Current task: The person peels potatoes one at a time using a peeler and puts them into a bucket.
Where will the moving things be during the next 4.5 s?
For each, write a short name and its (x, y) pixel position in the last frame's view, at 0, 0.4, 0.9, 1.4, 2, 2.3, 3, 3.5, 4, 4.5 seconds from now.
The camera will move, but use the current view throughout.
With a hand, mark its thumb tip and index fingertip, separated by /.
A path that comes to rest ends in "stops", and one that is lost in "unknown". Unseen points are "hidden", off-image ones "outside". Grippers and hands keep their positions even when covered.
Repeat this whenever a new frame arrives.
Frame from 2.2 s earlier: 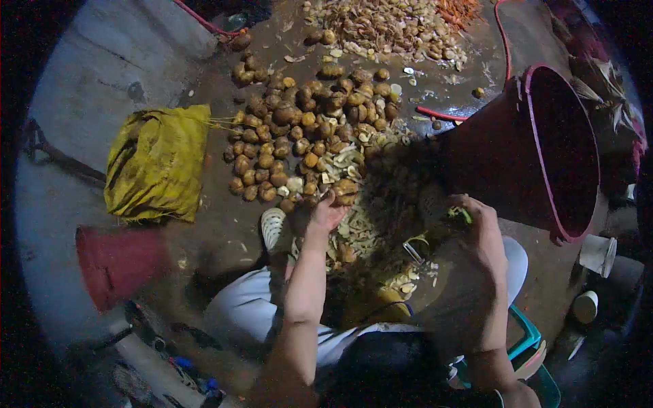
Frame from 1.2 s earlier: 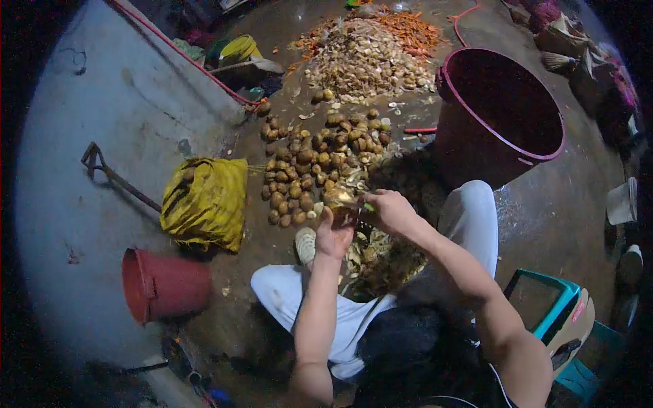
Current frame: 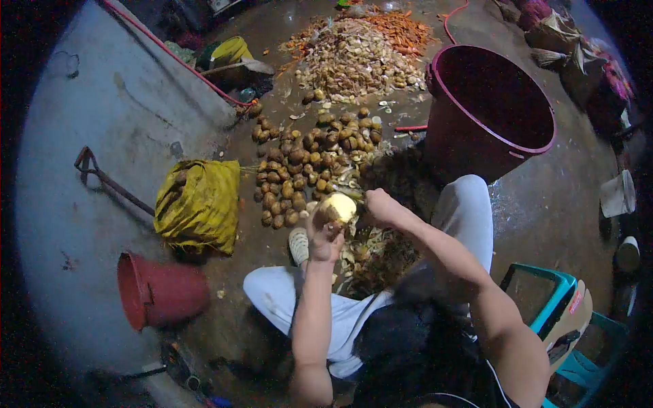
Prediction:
flat brown potato: (338, 209) (331, 208) (308, 209) (309, 204) (326, 204) (329, 207) (325, 207) (306, 211) (335, 216) (342, 220)
green-handled knife: (352, 194) (351, 200) (363, 196) (354, 205) (340, 217) (349, 207) (343, 218) (370, 179) (373, 165) (389, 139)
yellow-green Y-shaped peeler: hidden hidden hidden hidden hidden hidden hidden (351, 186) (343, 204) (361, 182)
left hand: (325, 222)/(322, 203) (342, 220)/(328, 196) (296, 216)/(306, 194) (290, 212)/(301, 193) (335, 220)/(313, 192) (335, 221)/(317, 194) (333, 223)/(312, 197) (301, 222)/(300, 197) (336, 232)/(329, 201) (340, 237)/(338, 201)
right hand: (366, 208)/(367, 209) (363, 209)/(363, 208) (361, 212)/(365, 197) (359, 219)/(357, 203) (361, 218)/(347, 202) (361, 209)/(355, 202) (361, 219)/(350, 208) (367, 197)/(368, 178) (353, 200)/(356, 173) (370, 170)/(378, 148)

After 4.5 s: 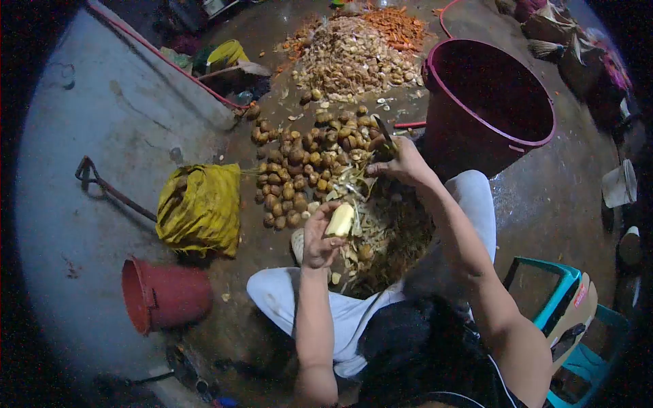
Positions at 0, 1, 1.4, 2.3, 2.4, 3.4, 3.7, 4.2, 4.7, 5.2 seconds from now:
green-handled knife: (386, 138) (383, 141) (389, 137) (387, 136) (374, 159) (383, 160) (382, 159) (386, 142) (384, 152) (378, 163)
yellow-green Y-shaped peeler: (359, 182) (352, 182) (361, 179) (356, 177) (343, 201) (352, 185) (353, 190) (348, 186) (353, 179) (351, 205)
left hand: (339, 238)/(337, 202) (332, 241)/(336, 200) (341, 243)/(338, 202) (326, 233)/(329, 199) (328, 227)/(332, 200) (334, 232)/(329, 199) (344, 238)/(336, 203) (319, 230)/(329, 199) (328, 233)/(328, 199) (351, 237)/(340, 199)
right hand: (368, 169)/(376, 147) (363, 177)/(370, 153) (367, 172)/(373, 149) (366, 173)/(372, 151) (355, 195)/(358, 168) (363, 181)/(367, 156) (362, 190)/(363, 159) (360, 182)/(364, 152) (366, 179)/(367, 152) (361, 193)/(361, 166)

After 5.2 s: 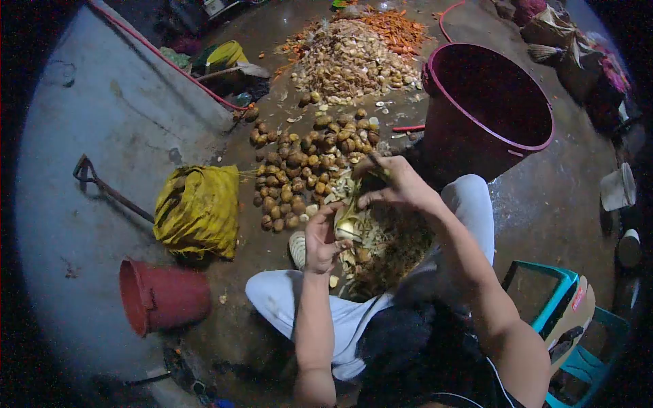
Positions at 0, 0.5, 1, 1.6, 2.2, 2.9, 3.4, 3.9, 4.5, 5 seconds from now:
flat brown potato: (346, 224) (339, 220) (334, 222) (338, 221) (323, 218) (323, 230) (328, 232) (322, 224) (338, 230) (334, 227)
green-handled knife: (379, 167) (376, 162) (390, 147) (390, 147) (387, 151) (370, 164) (374, 155) (377, 157) (372, 163) (372, 165)
yellow-green Y-shaped peeler: (351, 209) (346, 207) (359, 179) (358, 178) (359, 185) (339, 200) (347, 189) (350, 195) (349, 202) (347, 205)
left hand: (351, 241)/(340, 203) (340, 242)/(336, 202) (331, 241)/(331, 205) (335, 241)/(329, 206) (311, 214)/(318, 206) (305, 215)/(299, 212) (308, 217)/(300, 215) (308, 212)/(320, 212) (317, 218)/(330, 224) (309, 219)/(318, 225)
right hand: (362, 197)/(361, 170) (356, 201)/(357, 175) (366, 173)/(372, 150) (367, 173)/(370, 152) (368, 178)/(371, 157) (346, 194)/(347, 171) (356, 184)/(363, 162) (358, 185)/(361, 169) (355, 194)/(358, 172) (354, 193)/(356, 171)

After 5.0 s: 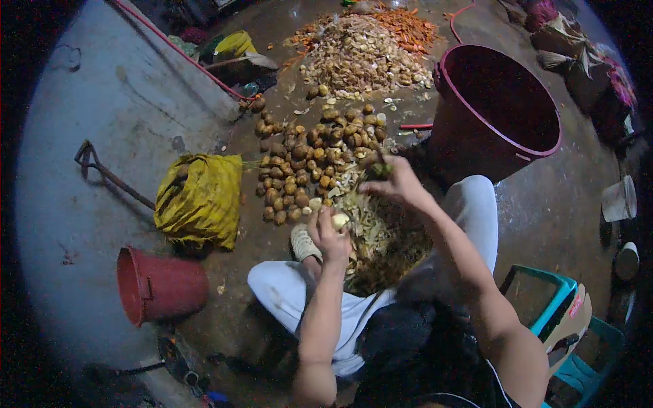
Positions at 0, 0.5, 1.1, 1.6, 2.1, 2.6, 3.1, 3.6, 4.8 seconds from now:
flat brown potato: (340, 220) (335, 209) (352, 218) (350, 218) (340, 209) (348, 206) (470, 107) hidden hidden
green-handled knife: (382, 160) (394, 151) (394, 154) (397, 155) (412, 141) (426, 144) (509, 142) (515, 144) (459, 122)
yellow-green Y-shaped peeler: (355, 199) (366, 182) (373, 189) (366, 195) (376, 178) (389, 179) (496, 167) (502, 179) (439, 160)
left hand: (315, 212)/(324, 218) (317, 204)/(324, 195) (358, 224)/(351, 209) (344, 223)/(344, 206) (329, 210)/(334, 197) (339, 203)/(345, 189) (474, 109)/(469, 96) (469, 136)/(465, 116) (400, 228)/(390, 219)
right hand: (363, 187)/(366, 165) (378, 176)/(380, 157) (383, 181)/(378, 159) (376, 180)/(376, 166) (391, 162)/(394, 150) (406, 160)/(407, 149) (488, 142)/(484, 132) (490, 153)/(492, 146) (435, 143)/(444, 139)

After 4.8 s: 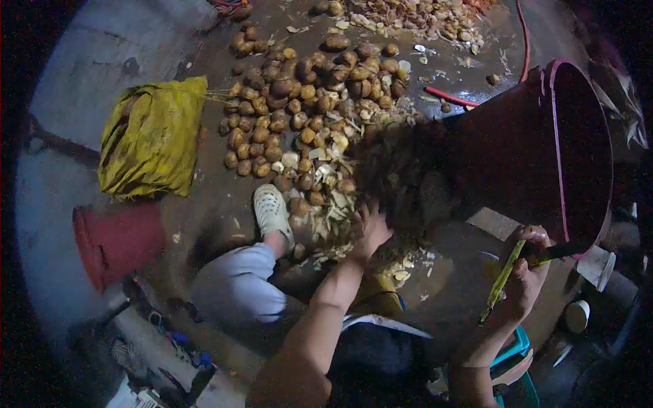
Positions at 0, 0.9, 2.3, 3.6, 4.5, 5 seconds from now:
round brown potato: (299, 206) (300, 202) (323, 317) (332, 302) (323, 308) (329, 320)
green-handled knife: (559, 251) (533, 237) (347, 298) (339, 285) (362, 300) (360, 305)
yellow-green Y-shaped peeler: (501, 282) (465, 269) hidden hidden hidden hidden
left hand: (390, 230)/(381, 213) (306, 201)/(294, 193) (325, 347)/(309, 304) (332, 336)/(312, 295) (323, 339)/(316, 290) (326, 359)/(318, 290)
right hand: (515, 266)/(521, 234) (480, 249)/(499, 221) (373, 301)/(357, 288) (371, 288)/(357, 270) (353, 336)/(374, 303) (339, 353)/(372, 308)

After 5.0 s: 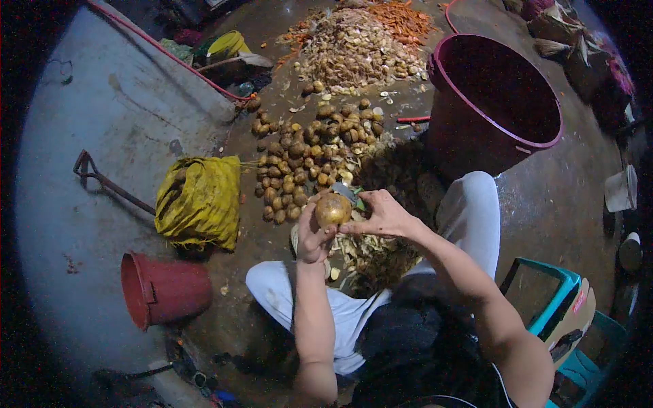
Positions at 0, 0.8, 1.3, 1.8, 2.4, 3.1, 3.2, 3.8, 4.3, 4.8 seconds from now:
round brown potato: (333, 210) (338, 220) (338, 211) (336, 219) (336, 206) (341, 220) (339, 214) (341, 211) (345, 221) (331, 206)
green-handled knife: (347, 193) (348, 200) (337, 217) (342, 194) (344, 204) (347, 199) (343, 205) (350, 191) (348, 194) (337, 218)
left hand: (331, 225)/(322, 191) (337, 240)/(330, 196) (341, 236)/(324, 193) (334, 239)/(324, 196) (334, 224)/(318, 194) (338, 240)/(334, 199) (338, 235)/(330, 198) (333, 230)/(328, 192) (339, 241)/(341, 200) (331, 225)/(320, 201)
right hand: (343, 231)/(364, 211) (342, 243)/(364, 215) (341, 235)/(367, 222) (344, 245)/(364, 212) (340, 225)/(364, 212) (345, 246)/(357, 210) (344, 238)/(371, 215) (346, 235)/(368, 207) (347, 251)/(369, 215) (340, 230)/(368, 217)

